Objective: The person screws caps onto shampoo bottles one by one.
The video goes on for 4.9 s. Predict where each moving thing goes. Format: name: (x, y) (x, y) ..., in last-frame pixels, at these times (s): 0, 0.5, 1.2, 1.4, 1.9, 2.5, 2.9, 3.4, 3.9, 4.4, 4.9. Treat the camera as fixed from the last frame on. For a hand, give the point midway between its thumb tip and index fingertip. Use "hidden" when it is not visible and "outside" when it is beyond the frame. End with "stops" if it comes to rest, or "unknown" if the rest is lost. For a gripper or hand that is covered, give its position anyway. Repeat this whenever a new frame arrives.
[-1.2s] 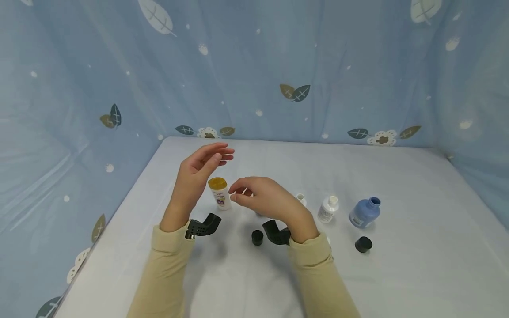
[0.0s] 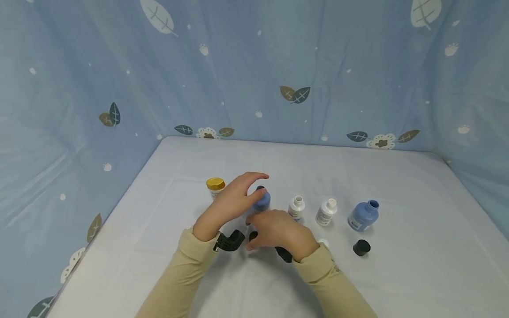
black screw cap: (254, 237) (254, 236) (257, 221) (263, 210) (264, 192) (269, 186) (265, 185) stops
left hand: (265, 185) (269, 195) (267, 193) stops
right hand: (246, 240) (250, 242) (252, 224) (256, 212) (261, 196) (265, 188) (262, 184) (257, 185) stops

